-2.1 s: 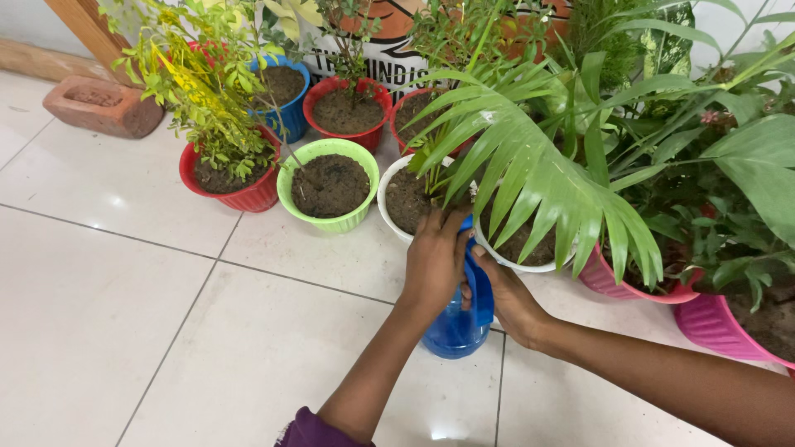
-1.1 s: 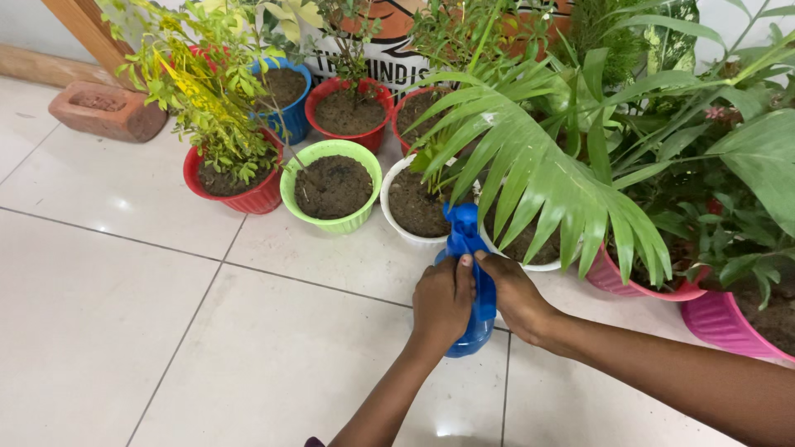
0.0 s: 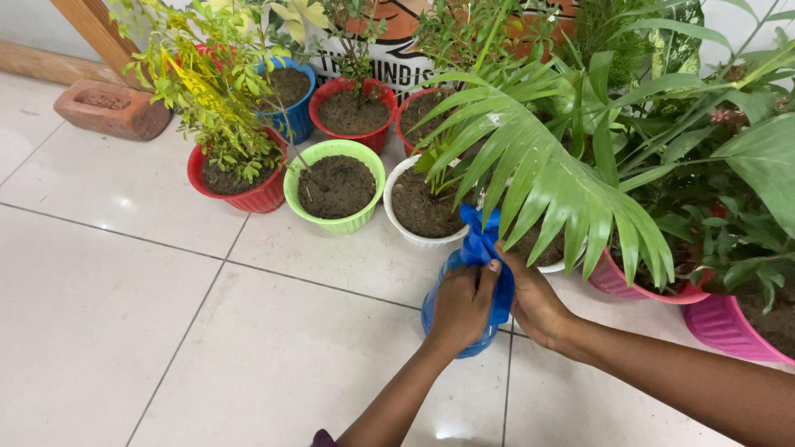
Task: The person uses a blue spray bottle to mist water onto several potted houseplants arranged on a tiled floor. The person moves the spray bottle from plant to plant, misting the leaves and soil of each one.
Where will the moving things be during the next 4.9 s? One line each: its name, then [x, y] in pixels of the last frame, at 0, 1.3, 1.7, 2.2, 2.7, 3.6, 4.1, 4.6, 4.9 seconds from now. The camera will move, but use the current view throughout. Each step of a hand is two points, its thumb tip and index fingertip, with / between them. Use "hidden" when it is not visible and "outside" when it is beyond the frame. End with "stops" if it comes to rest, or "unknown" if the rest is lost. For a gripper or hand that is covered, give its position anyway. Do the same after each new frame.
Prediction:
blue pump spray bottle: [477, 286] [474, 285] [429, 285] [356, 264] [364, 260] [378, 253] [377, 259] [378, 282] [368, 277]
left hand: [493, 265]/[490, 282] [494, 277]/[490, 292] [436, 271]/[441, 288] [353, 216]/[347, 186] [354, 131]/[338, 106] [376, 235]/[391, 258] [384, 242]/[396, 258] [381, 257]/[397, 268] [368, 256]/[389, 270]
right hand: [502, 249]/[484, 252] [505, 261]/[481, 267] [441, 247]/[421, 258] [362, 231]/[356, 250] [377, 226]/[372, 250] [389, 232]/[383, 249] [404, 243]/[392, 259] [395, 259]/[387, 274] [387, 255]/[386, 272]

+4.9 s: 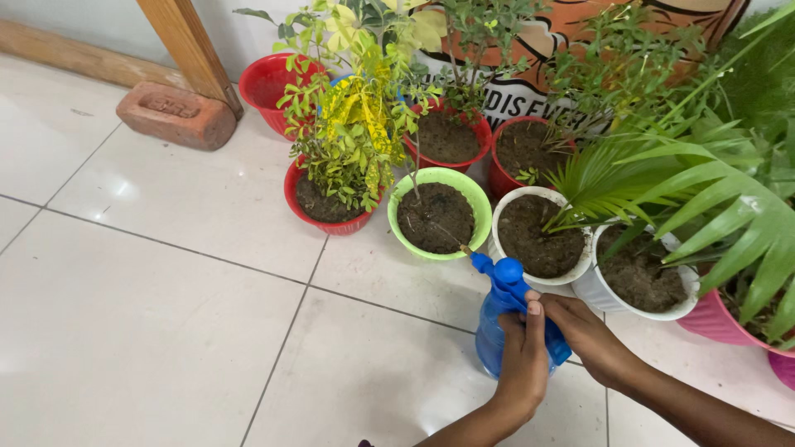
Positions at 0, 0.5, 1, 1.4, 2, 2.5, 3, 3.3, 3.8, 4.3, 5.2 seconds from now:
blue pump spray bottle: [514, 320] [511, 309] [519, 305] [518, 308] [497, 297] [496, 289] [502, 288] [504, 289] [502, 293] [508, 297] [490, 294]
left hand: [532, 303]/[533, 313] [533, 305]/[524, 307] [554, 313]/[543, 310] [542, 306]/[541, 315] [523, 292]/[519, 304] [516, 280]/[515, 294] [525, 279]/[523, 290] [529, 281]/[525, 291] [531, 289]/[524, 299] [545, 294]/[535, 306] [504, 283]/[503, 295]
right hand: [539, 300]/[526, 314] [536, 289]/[514, 308] [551, 281]/[533, 306] [546, 287]/[526, 306] [519, 284]/[502, 301] [519, 267]/[507, 288] [534, 265]/[511, 280] [537, 265]/[514, 279] [530, 272]/[511, 288] [542, 276]/[520, 287] [508, 264]/[484, 284]

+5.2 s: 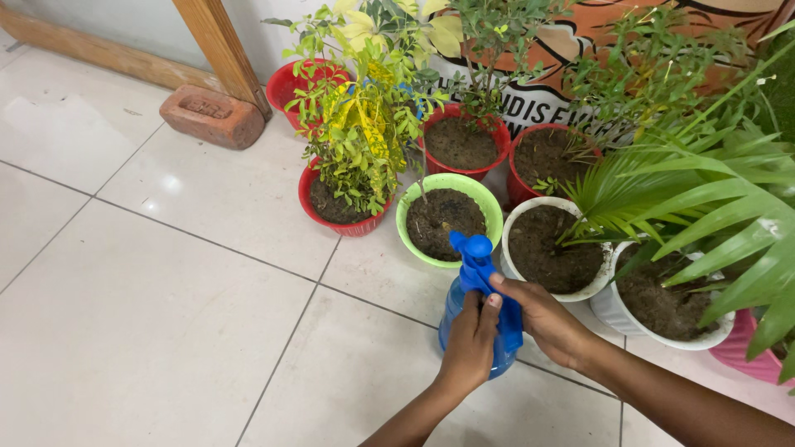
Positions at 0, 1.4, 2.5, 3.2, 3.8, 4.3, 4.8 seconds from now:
left hand: [493, 296]/[493, 308] [494, 284]/[494, 300] [515, 287]/[508, 302] [508, 286]/[503, 302] [486, 200]/[483, 169] [462, 275]/[469, 230] [487, 303]/[490, 324]
right hand: [499, 277]/[476, 295] [503, 272]/[487, 289] [517, 270]/[498, 288] [511, 267]/[490, 286] [495, 267]/[485, 303] [483, 281]/[470, 310] [493, 282]/[489, 312]

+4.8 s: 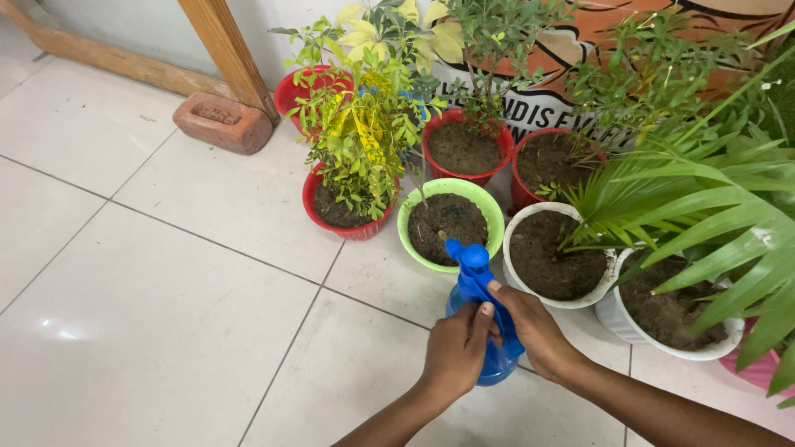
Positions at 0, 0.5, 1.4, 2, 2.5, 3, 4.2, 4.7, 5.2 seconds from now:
blue pump spray bottle: [482, 317] [495, 331] [527, 175] [534, 166] [530, 162] [533, 167] [533, 181] [524, 188] [523, 187]
left hand: [487, 308]/[490, 328] [505, 309]/[505, 325] [549, 122]/[566, 91] [548, 28]/outside [516, 124]/[512, 83] [567, 133]/[552, 141] [586, 146]/[564, 132] [574, 150]/[557, 137] [573, 151]/[556, 140]
right hand: [493, 286]/[489, 316] [505, 289]/[495, 309] [570, 121]/[536, 148] [543, 137]/[519, 174] [547, 136]/[522, 157] [574, 128]/[551, 157] [591, 131]/[566, 161] [577, 134]/[552, 162] [577, 137]/[554, 160]

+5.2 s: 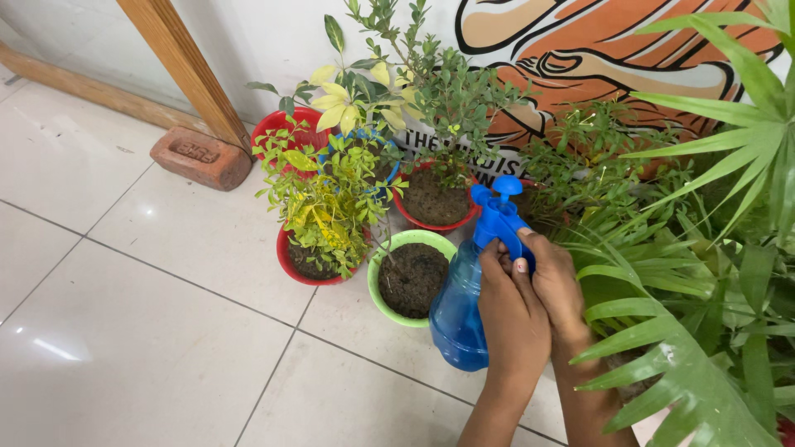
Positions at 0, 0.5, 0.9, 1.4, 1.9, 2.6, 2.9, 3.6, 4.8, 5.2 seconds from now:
blue pump spray bottle: [478, 278] [473, 275] [469, 270] [478, 265] [471, 264] [471, 262] [469, 264] [479, 262] [504, 307] [499, 301]
left hand: [519, 259]/[506, 240] [503, 255]/[491, 234] [503, 255]/[489, 233] [510, 251]/[497, 230] [502, 250]/[488, 228] [502, 251]/[491, 229] [505, 252]/[490, 228] [491, 257]/[484, 234] [582, 159]/[591, 117] [540, 231]/[555, 203]
right hand: [529, 229]/[509, 246] [514, 224]/[488, 244] [519, 228]/[496, 243] [532, 219]/[506, 238] [518, 221]/[495, 237] [516, 222]/[495, 238] [519, 220]/[496, 237] [515, 223]/[488, 229] [503, 270]/[482, 276] [521, 258]/[493, 256]

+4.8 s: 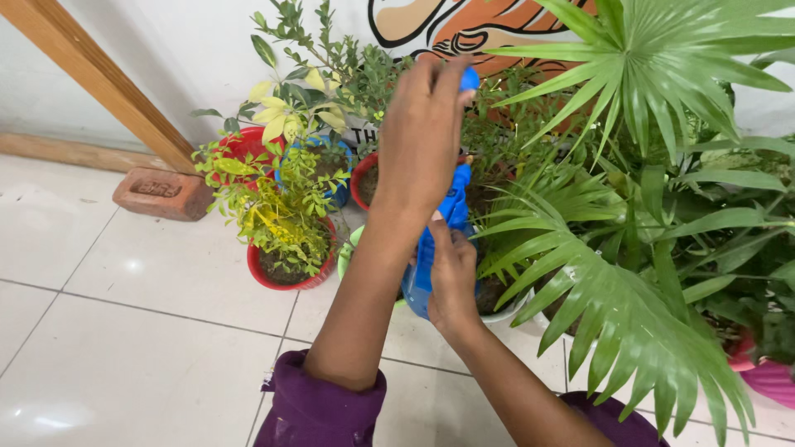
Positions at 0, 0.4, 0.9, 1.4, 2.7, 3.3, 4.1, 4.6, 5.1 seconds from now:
blue pump spray bottle: [439, 246] [436, 244] [426, 243] [427, 237] [437, 225] stops
left hand: [469, 102]/[464, 63] [449, 171]/[460, 146] [442, 208]/[426, 205] [438, 202]/[426, 198] [434, 182]/[446, 176] [435, 176]/[450, 169] stops
right hand: [436, 217]/[422, 227] [451, 203]/[429, 208] [445, 223]/[425, 226] [445, 220]/[427, 224] [454, 184]/[439, 198] [456, 181]/[437, 191] [455, 185]/[441, 197] [452, 181]/[437, 189] [458, 179]/[442, 189]

